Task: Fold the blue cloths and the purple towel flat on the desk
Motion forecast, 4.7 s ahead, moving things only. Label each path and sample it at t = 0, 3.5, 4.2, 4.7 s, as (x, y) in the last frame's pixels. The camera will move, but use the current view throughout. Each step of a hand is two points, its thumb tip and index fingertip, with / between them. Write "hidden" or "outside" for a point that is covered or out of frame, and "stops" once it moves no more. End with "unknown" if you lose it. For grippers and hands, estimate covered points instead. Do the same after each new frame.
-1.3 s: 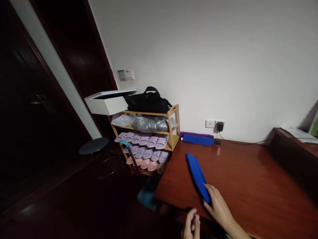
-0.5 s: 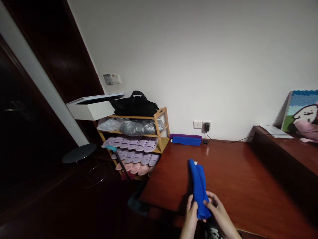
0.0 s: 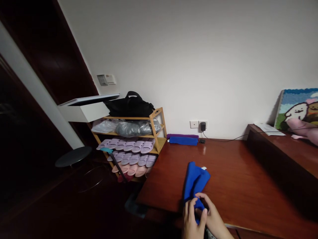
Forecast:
blue cloth: (195, 186) (194, 185) (182, 186) (180, 188)
left hand: (201, 210)/(197, 199) (189, 213)/(193, 198) (164, 185)/(167, 182) (167, 180)/(167, 169)

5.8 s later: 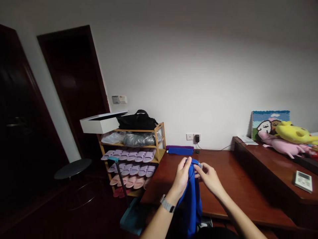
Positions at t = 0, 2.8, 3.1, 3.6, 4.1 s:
blue cloth: (191, 198) (209, 163) (210, 150) (199, 178) (201, 185)
left hand: (192, 158)/(192, 163) (161, 140)/(159, 140) (160, 147)/(160, 146) (158, 188)/(159, 190) (154, 200)/(156, 201)
right hand: (195, 165)/(198, 172) (253, 133)/(258, 139) (255, 146)/(259, 148) (247, 195)/(247, 196) (256, 206)/(256, 208)

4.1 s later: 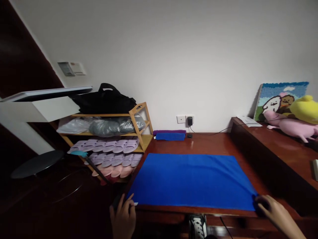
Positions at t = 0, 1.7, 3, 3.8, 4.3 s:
blue cloth: (193, 179) (196, 180) (157, 186) (145, 184) (190, 233)
right hand: (257, 200)/(255, 199) (236, 161)/(235, 159) (149, 159)/(147, 158) (181, 140)/(182, 135) (237, 140)/(224, 134)

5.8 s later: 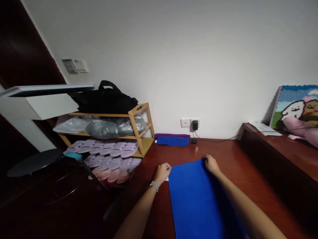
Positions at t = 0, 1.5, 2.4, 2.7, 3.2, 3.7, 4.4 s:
left hand: (171, 169)/(172, 170) (152, 221)/(157, 219) (186, 171)/(184, 163) (181, 171)/(179, 162) (189, 169)/(187, 161) (183, 175)/(180, 166) (182, 175)/(179, 165)
right hand: (207, 161)/(202, 158) (210, 172)/(214, 165) stops

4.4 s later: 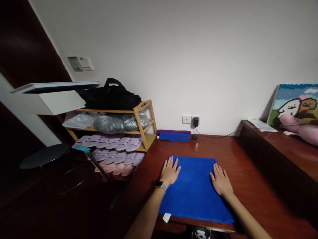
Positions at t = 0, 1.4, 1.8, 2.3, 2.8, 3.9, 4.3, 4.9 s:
left hand: (183, 166)/(180, 158) (183, 181)/(180, 170) (201, 191)/(198, 177) (176, 195)/(171, 179) (183, 193)/(179, 177) (180, 211)/(176, 193) (218, 192)/(215, 177) (172, 184)/(168, 171)

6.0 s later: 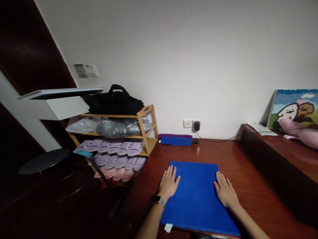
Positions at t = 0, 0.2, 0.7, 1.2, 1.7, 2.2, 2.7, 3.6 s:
left hand: (179, 175)/(175, 167) (180, 176)/(175, 167) (184, 172)/(179, 165) (196, 170)/(192, 162) (180, 168)/(176, 161) (205, 174)/(202, 163) (181, 177)/(176, 168) (183, 176)/(177, 167)
right hand: (214, 183)/(217, 174) (214, 179)/(216, 170) (212, 172)/(214, 164) (212, 172)/(215, 164) (212, 173)/(214, 166) (213, 174)/(215, 167) (212, 174)/(215, 167) (213, 182)/(216, 173)

